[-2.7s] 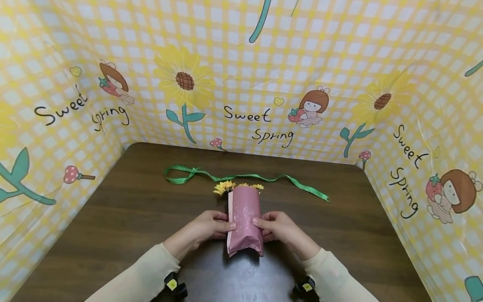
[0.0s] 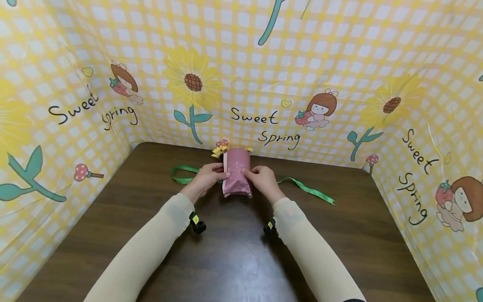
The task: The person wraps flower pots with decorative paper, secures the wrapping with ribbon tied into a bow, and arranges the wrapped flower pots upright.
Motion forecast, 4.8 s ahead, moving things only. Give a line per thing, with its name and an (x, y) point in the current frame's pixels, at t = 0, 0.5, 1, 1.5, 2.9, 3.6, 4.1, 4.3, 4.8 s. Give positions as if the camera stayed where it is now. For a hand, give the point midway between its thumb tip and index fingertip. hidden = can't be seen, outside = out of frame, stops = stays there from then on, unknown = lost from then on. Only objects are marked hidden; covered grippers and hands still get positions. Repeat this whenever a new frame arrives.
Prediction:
yellow flowers wrapped in pink paper: (237, 171) (236, 171) (238, 170) (241, 180) (245, 200) stops
green satin ribbon: (287, 179) (287, 179) (286, 180) (288, 186) (290, 210) (290, 210) (221, 214) (221, 214) (222, 190)
left hand: (220, 169) (219, 170) (221, 169) (224, 181) (229, 199) (220, 195) (198, 190) (190, 192) (185, 171)
right hand: (238, 172) (237, 172) (240, 172) (245, 182) (240, 200) (235, 207) stops

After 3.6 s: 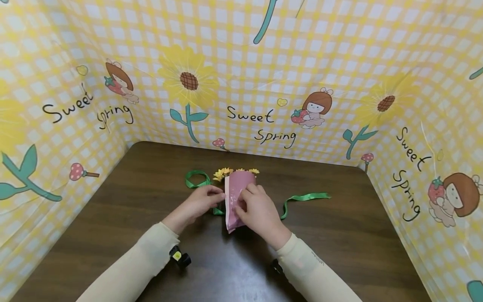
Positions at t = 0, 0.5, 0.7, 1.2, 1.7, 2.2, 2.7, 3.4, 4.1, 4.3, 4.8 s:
green satin ribbon: (285, 210) (218, 213) (217, 213) (218, 188) (219, 189) (269, 187) (241, 183) (245, 186) (258, 201) (259, 206) (259, 208)
left hand: (216, 193) (194, 189) (187, 190) (181, 170) (240, 157) (260, 170) (233, 196) (238, 205) stops
right hand: (231, 205) (232, 205) (232, 205) (230, 205) (230, 204) (229, 204) (232, 201) (247, 190) (288, 216) (294, 202) (297, 190)

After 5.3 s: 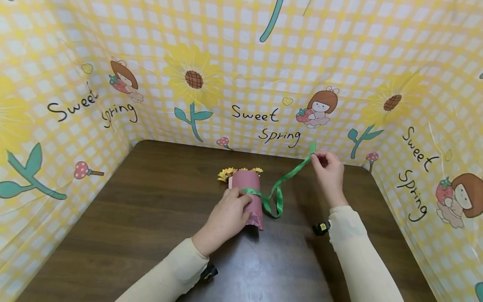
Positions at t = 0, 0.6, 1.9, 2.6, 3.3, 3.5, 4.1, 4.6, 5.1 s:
green satin ribbon: (266, 203) (265, 201) (250, 191) (252, 194) (250, 190) stops
left hand: (243, 204) (245, 203) (239, 186) (236, 192) (232, 193) stops
right hand: (302, 157) (263, 152) (246, 196) (251, 199) (249, 179) (245, 181) (239, 195) (239, 194) (246, 190)

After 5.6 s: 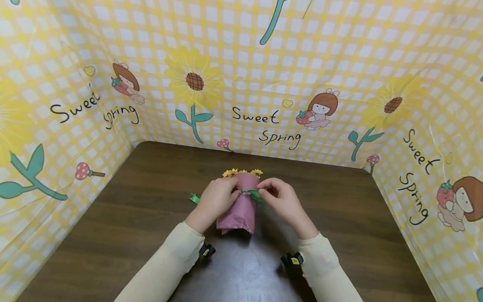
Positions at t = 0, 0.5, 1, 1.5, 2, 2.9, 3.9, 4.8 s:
left hand: (232, 190) (232, 191) (229, 191) (226, 192) (227, 193) (221, 193) (225, 192) (220, 191)
right hand: (250, 189) (259, 196) (270, 198) (273, 201) (281, 200) (293, 192) (251, 204) (262, 199)

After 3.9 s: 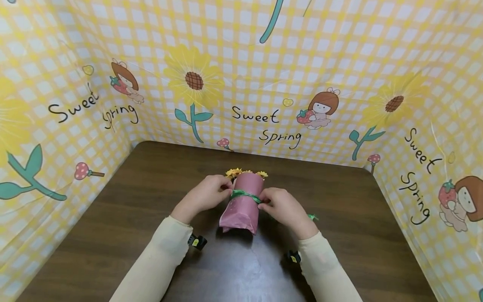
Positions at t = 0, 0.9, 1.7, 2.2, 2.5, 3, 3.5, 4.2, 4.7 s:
left hand: (225, 192) (220, 191) (231, 189) (230, 185) (232, 187) (234, 182) (237, 191) (236, 195) (232, 185)
right hand: (251, 204) (262, 199) (263, 198) (264, 201) (265, 200) (269, 195) (262, 178) (236, 158) (233, 184)

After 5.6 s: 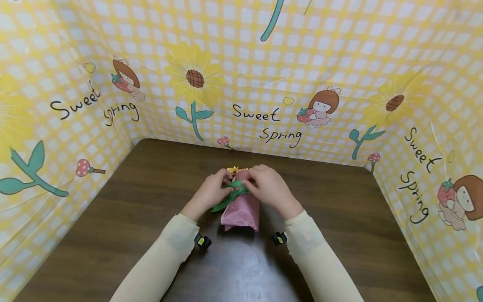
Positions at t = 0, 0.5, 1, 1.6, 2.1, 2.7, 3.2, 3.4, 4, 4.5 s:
green satin ribbon: (238, 189) (238, 189) (249, 193) (249, 193) (252, 191) (252, 190) (252, 189) (252, 189) (250, 188) (247, 188)
left hand: (225, 183) (222, 181) (242, 201) (236, 185) (243, 180) (244, 182) (244, 180) (244, 184) (239, 189) (235, 187)

